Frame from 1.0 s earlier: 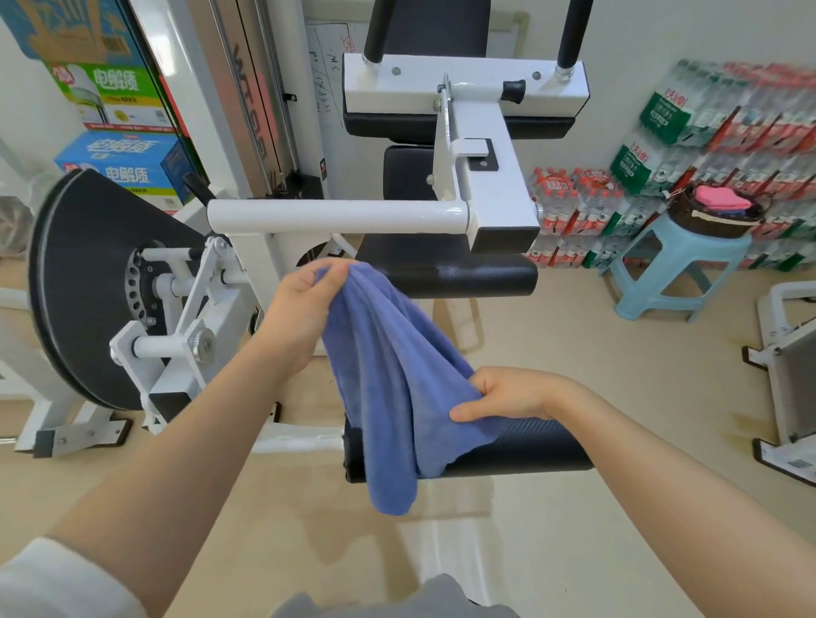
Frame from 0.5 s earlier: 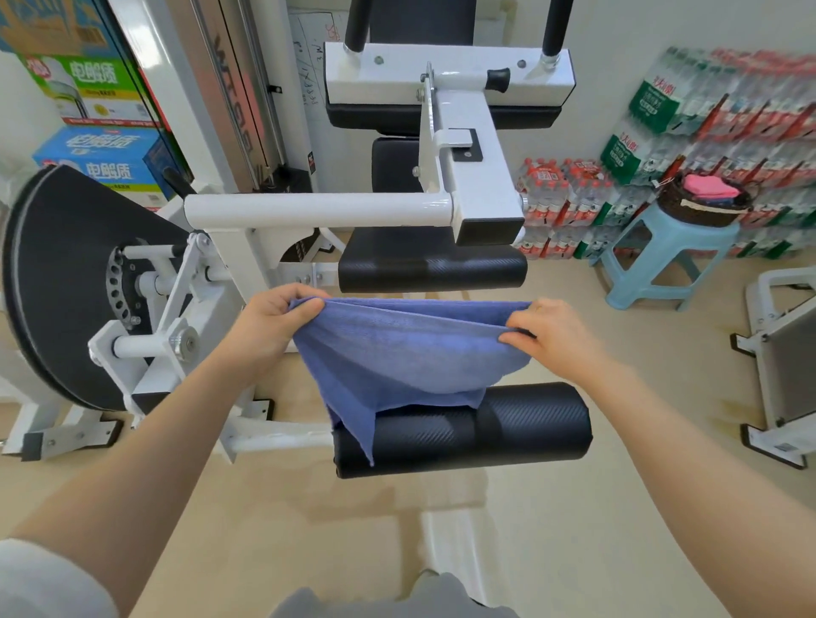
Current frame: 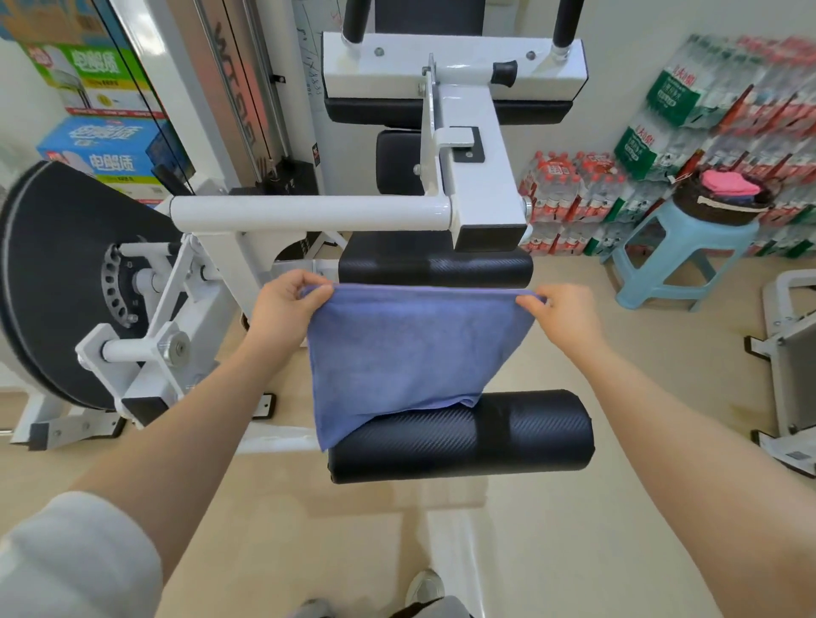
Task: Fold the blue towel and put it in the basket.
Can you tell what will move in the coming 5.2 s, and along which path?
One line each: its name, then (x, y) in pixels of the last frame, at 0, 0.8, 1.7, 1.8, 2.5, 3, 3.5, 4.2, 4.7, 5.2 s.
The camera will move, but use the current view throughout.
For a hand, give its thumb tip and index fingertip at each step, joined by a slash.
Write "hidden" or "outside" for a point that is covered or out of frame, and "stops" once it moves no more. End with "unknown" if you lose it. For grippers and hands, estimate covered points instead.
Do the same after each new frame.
blue towel: (408, 350) (457, 426) (450, 421) (451, 422) (458, 436) (453, 427) (451, 426) (456, 431) (453, 430) (435, 430)
left hand: (329, 284)/(333, 288) (367, 438)/(368, 440) (383, 406)/(382, 417) (385, 416)/(383, 418) (390, 431)/(404, 430) (374, 394)/(384, 396) (430, 428)/(426, 404) (435, 454)/(407, 418) (465, 450)/(451, 391) (450, 437)/(444, 391)
right hand: (522, 296)/(538, 319) (560, 423)/(557, 422) (528, 420)/(534, 433) (531, 420)/(531, 432) (540, 424)/(546, 440) (531, 392)/(533, 403) (451, 420)/(446, 388) (527, 408)/(549, 397) (518, 425)/(520, 425) (460, 415)/(452, 402)

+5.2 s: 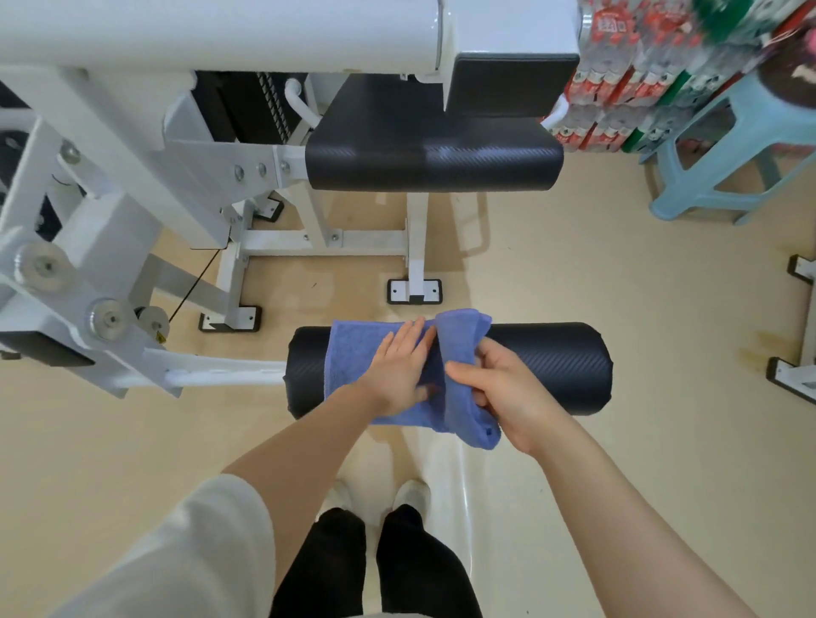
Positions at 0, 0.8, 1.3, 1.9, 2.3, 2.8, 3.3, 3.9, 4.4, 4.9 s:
blue towel: (414, 376) (369, 377) (373, 371) (376, 380) (497, 349) (798, 323) outside outside outside outside
left hand: (436, 379)/(432, 323) (337, 345)/(348, 330) (358, 439)/(366, 354) (325, 411)/(362, 332) (468, 319)/(465, 282) (766, 263)/(759, 286) outside outside outside outside
right hand: (445, 365)/(435, 348) (371, 394)/(403, 327) (349, 418)/(402, 327) (396, 366)/(398, 370) (528, 342)/(509, 322) outside outside outside outside outside

